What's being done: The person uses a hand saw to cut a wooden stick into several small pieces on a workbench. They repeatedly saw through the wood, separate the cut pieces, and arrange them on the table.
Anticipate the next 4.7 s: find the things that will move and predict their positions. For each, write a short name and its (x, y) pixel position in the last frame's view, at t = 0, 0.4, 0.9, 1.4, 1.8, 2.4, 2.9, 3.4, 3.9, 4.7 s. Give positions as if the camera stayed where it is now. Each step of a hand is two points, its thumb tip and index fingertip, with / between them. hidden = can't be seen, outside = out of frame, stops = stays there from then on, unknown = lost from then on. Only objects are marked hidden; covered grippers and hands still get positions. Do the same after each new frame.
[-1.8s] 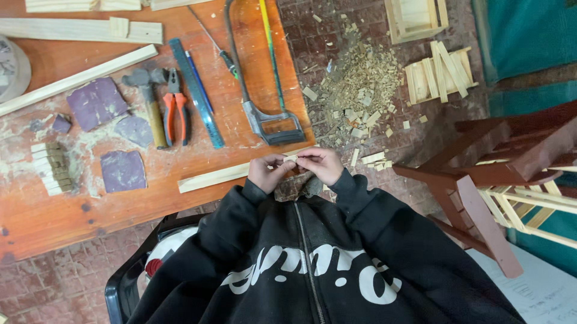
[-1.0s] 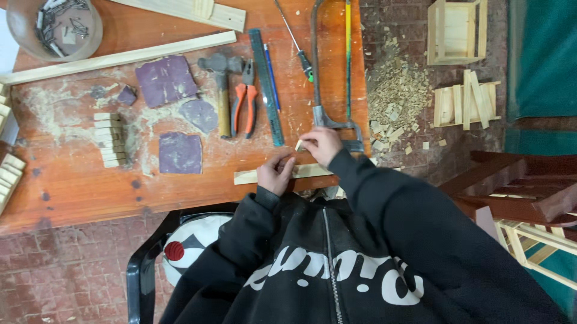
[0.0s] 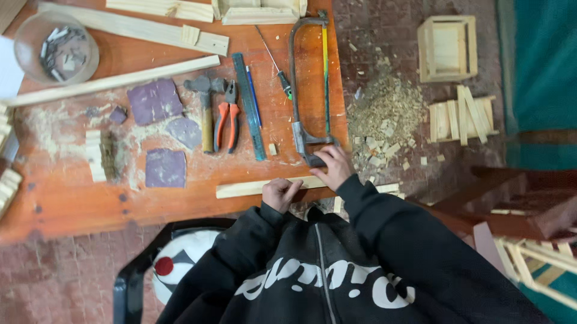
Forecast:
hacksaw with grey handle: (311, 90) (318, 89) (328, 94) (406, 157) (403, 184) (395, 182) (396, 183) (395, 183) (391, 177) (391, 168)
left hand: (300, 182)/(293, 192) (337, 187)/(331, 195) (343, 198)/(337, 203) (350, 196)/(349, 179) (359, 191)/(357, 178) (360, 188)/(358, 176) (362, 188)/(360, 175) (363, 188)/(360, 175) (364, 186)/(357, 177) (366, 184)/(359, 175)
right hand: (310, 170)/(315, 154) (314, 167)/(313, 153) (335, 161)/(342, 146) (420, 206)/(421, 230) (410, 226)/(413, 239) (404, 227)/(407, 242) (404, 228)/(410, 246) (402, 229)/(407, 245) (396, 221)/(398, 233) (397, 209)/(404, 220)

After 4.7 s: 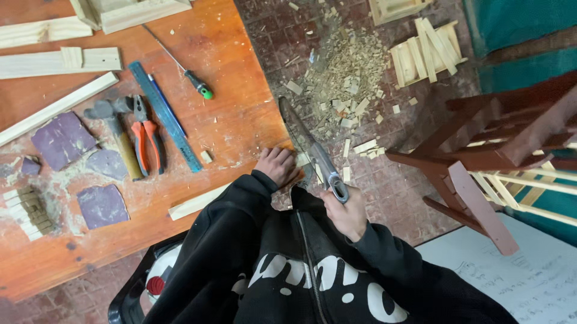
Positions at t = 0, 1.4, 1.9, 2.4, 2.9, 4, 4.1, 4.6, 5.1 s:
hacksaw with grey handle: (314, 148) (294, 120) (313, 142) (306, 138) (299, 128) (305, 135) (308, 141) (299, 127) (317, 156)
right hand: (323, 194)/(330, 206) (299, 154)/(306, 166) (323, 180)/(324, 189) (313, 172)/(315, 185) (304, 152)/(307, 170) (307, 174)/(313, 179) (309, 178)/(319, 187) (304, 157)/(314, 170) (325, 206)/(330, 218)

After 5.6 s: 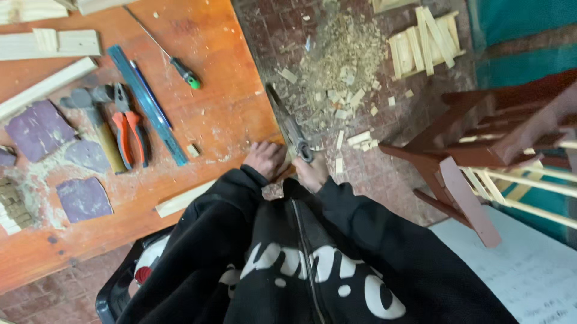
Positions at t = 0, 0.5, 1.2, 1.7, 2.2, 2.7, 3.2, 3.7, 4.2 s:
hacksaw with grey handle: (290, 124) (305, 148) (306, 151) (298, 132) (287, 122) (256, 70) (257, 9) outside outside
pale wooden stick: (211, 185) (212, 181) (211, 191) (208, 196) (214, 209) (182, 82) stops
left hand: (289, 159)/(284, 150) (290, 157)/(284, 148) (290, 159)/(284, 151) (289, 159)/(281, 151) (283, 165)/(276, 155) (249, 193)/(238, 185) (250, 195)/(240, 187) (265, 200)/(256, 195) (255, 189)/(252, 189)
right hand: (294, 159)/(303, 168) (307, 195)/(314, 195) (311, 201)/(314, 209) (303, 176)/(308, 185) (298, 194)/(313, 199) (265, 152)/(278, 144) (262, 91)/(273, 69) (295, 169)/(296, 168) (297, 157)/(304, 154)

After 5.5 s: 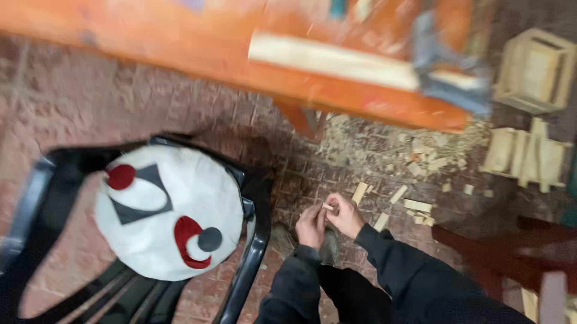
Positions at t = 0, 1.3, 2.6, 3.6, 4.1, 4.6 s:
hacksaw with grey handle: (451, 50) (451, 50) (451, 50) (339, 109) (373, 128) (415, 163)
pale wooden stick: (361, 66) (361, 66) (361, 66) (249, 128) (312, 140) (332, 154)
small wooden block: (328, 207) (312, 197) (283, 124) (292, 126) stops
left hand: (325, 210)/(323, 205) (311, 199)/(308, 196) (272, 139)/(273, 138) (302, 160)/(303, 157) (331, 171)/(333, 160) (349, 182)/(349, 172)
right hand: (327, 214)/(325, 204) (315, 198)/(314, 193) (289, 129)/(287, 124) (310, 182)/(318, 164) (345, 182)/(357, 183) (407, 202)/(414, 215)

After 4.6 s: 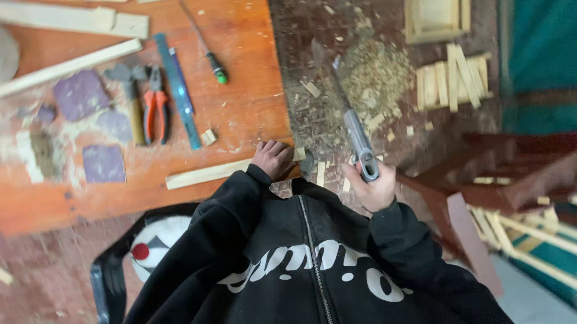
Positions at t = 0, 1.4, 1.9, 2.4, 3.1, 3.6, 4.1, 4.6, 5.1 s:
hacksaw with grey handle: (348, 115) (307, 145) (311, 145) (310, 146) (308, 143) (311, 144) (311, 146) (310, 147) (300, 129)
pale wooden stick: (234, 168) (217, 165) stops
right hand: (346, 167)/(357, 177) (306, 189)/(307, 211) (310, 188)/(310, 204) (308, 192)/(309, 204) (307, 188)/(307, 201) (309, 189)/(314, 204) (309, 193)/(313, 206) (311, 193)/(311, 206) (299, 164)/(300, 175)

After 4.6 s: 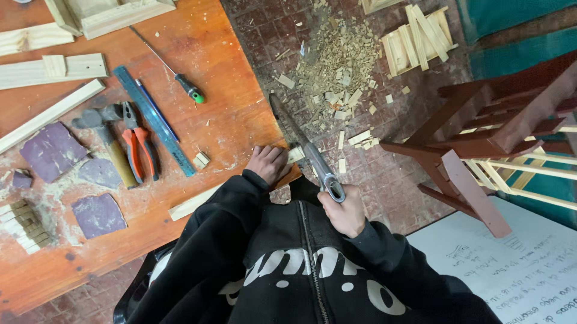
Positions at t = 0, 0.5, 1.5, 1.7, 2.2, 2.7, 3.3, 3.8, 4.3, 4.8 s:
hacksaw with grey handle: (307, 148) (291, 129) (289, 122) (298, 142) (288, 117) (300, 143) (296, 134) (290, 119) (303, 142) (294, 128)
right hand: (323, 194)/(326, 206) (301, 167)/(305, 177) (296, 161)/(303, 166) (306, 189)/(315, 191) (294, 150)/(296, 158) (314, 190)/(317, 200) (304, 175)/(314, 175) (292, 149)/(298, 155) (316, 184)/(318, 193) (295, 163)/(310, 157)

